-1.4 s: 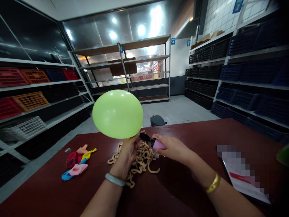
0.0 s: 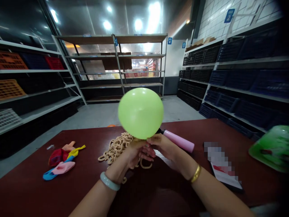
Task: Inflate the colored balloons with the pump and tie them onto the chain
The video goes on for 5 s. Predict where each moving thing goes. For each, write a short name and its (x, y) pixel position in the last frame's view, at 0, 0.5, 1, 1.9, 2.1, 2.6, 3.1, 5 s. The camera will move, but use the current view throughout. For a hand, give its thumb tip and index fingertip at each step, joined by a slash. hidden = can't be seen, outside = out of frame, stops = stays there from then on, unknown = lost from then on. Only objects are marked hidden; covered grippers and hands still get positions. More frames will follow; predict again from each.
green balloon: (141, 113) (154, 106) (144, 109) (125, 94) (86, 120) (89, 110) (101, 109) (125, 106)
tan chain link: hidden hidden hidden hidden hidden (118, 131) (122, 117) (102, 133)
left hand: (150, 142)/(151, 147) (153, 141)/(155, 144) (153, 140)/(151, 143) (113, 124)/(112, 129) (98, 125)/(99, 129) (101, 124)/(102, 128) (109, 124)/(110, 128) (125, 130)/(122, 134)
right hand: (146, 142)/(147, 148) (151, 132)/(154, 137) (146, 139)/(149, 143) unknown

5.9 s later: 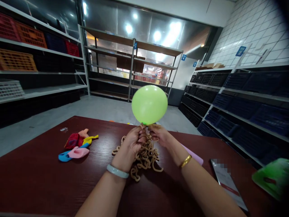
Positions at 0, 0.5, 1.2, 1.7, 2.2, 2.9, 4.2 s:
green balloon: (149, 105) (162, 117) (157, 113) (158, 114) (157, 111) (161, 110) (158, 110)
tan chain link: (146, 129) (152, 133) (155, 136) (158, 135) stops
right hand: (148, 127)/(149, 129) (154, 135)/(152, 137) (158, 134)/(159, 134) (162, 132)/(161, 132) (165, 131)/(162, 131) (164, 134)/(160, 134) (164, 131)/(164, 133)

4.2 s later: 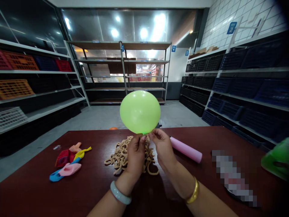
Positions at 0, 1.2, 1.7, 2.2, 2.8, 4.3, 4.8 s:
green balloon: (140, 112) (141, 113) (139, 109) (143, 116) (149, 125) hidden hidden
yellow balloon: (81, 154) (81, 154) (81, 154) (81, 154) (81, 154) (81, 154) (85, 147)
tan chain link: (147, 138) (148, 140) (143, 132) hidden hidden hidden hidden
left hand: (145, 137)/(147, 139) (148, 136)/(147, 144) (133, 130)/(136, 134) (133, 129)/(134, 132) (130, 128)/(132, 132) (126, 131)/(127, 133) (93, 152)/(92, 150)
right hand: (149, 133)/(151, 135) (146, 137)/(147, 139) (144, 124)/(146, 127) unknown

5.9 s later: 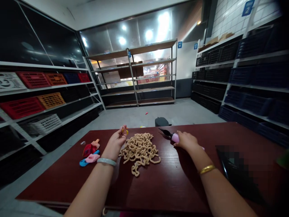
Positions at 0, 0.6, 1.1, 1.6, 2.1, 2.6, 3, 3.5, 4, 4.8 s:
pink hand pump: (177, 139) (157, 141) (158, 141) (158, 141) (158, 141) (158, 141) (158, 141) (159, 142) (149, 143) (152, 141)
yellow balloon: (126, 131) (129, 127) (133, 127) (134, 126) (130, 126) (128, 127) (132, 127) (133, 131) (104, 124) (116, 126)
left hand: (122, 128)/(122, 125) (128, 127)/(129, 123) (135, 127)/(134, 126) (136, 127)/(136, 126) (135, 128)/(134, 123) (133, 126)/(132, 123) (138, 128)/(139, 126) (140, 129)/(142, 130) (114, 125)/(115, 126) (125, 125)/(127, 125)
right hand: (175, 144)/(178, 136) (156, 147)/(155, 135) (157, 146)/(156, 135) (157, 146)/(156, 134) (157, 146)/(155, 134) (157, 146)/(156, 134) (158, 145)/(156, 133) (157, 147)/(155, 134) (154, 150)/(150, 136) (156, 148)/(152, 133)

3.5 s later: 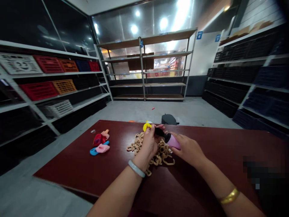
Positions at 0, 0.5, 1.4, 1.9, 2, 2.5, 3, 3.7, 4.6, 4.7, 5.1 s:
pink hand pump: (173, 142) (162, 142) (168, 139) (170, 143) (171, 145) (166, 144) (173, 146) (167, 145) (174, 147) (171, 143) (168, 140)
yellow balloon: (146, 127) (115, 115) (129, 119) (114, 116) (111, 117) (128, 119) (108, 117) (128, 116) (133, 117) (132, 117) (116, 115)
left hand: (155, 125)/(156, 126) (126, 118)/(127, 119) (139, 120)/(140, 120) (126, 117)/(127, 120) (122, 117)/(123, 120) (141, 122)/(144, 126) (120, 117)/(122, 120) (141, 121)/(141, 124) (150, 125)/(150, 128) (149, 125)/(150, 128) (136, 119)/(135, 122)
right hand: (171, 147)/(169, 133) (169, 151)/(164, 134) (172, 149)/(167, 131) (174, 152)/(168, 135) (176, 152)/(168, 136) (168, 152)/(163, 135) (179, 154)/(170, 138) (170, 152)/(164, 136) (174, 155)/(170, 148) (170, 155)/(170, 147) (164, 145)/(168, 137)

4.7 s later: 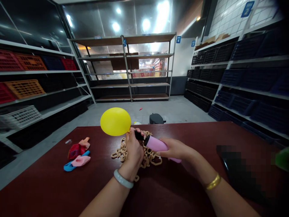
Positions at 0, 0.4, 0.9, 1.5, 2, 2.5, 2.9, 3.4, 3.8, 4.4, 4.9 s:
pink hand pump: (157, 145) (154, 141) (161, 142) (158, 143) (162, 143) (156, 142) (164, 138) (159, 138) (154, 123) (163, 124) (156, 128)
yellow balloon: (116, 122) (96, 121) (108, 123) (95, 121) (108, 122) (111, 118) (89, 120) (117, 116) (98, 104) (97, 112) (103, 105)
left hand: (135, 128)/(135, 132) (120, 123)/(120, 126) (130, 126)/(130, 129) (120, 123)/(119, 126) (132, 127)/(131, 129) (134, 125)/(133, 128) (117, 122)/(116, 125) (141, 123)/(141, 126) (127, 108)/(126, 112) (126, 114)/(126, 117) (130, 114)/(131, 117)
right hand: (158, 156)/(158, 147) (152, 147)/(155, 138) (160, 147)/(162, 139) (155, 148)/(159, 141) (160, 147)/(163, 140) (155, 147)/(158, 140) (164, 143)/(165, 135) (158, 141)/(161, 134) (155, 126)/(155, 117) (162, 127)/(163, 120) (154, 131)/(156, 124)

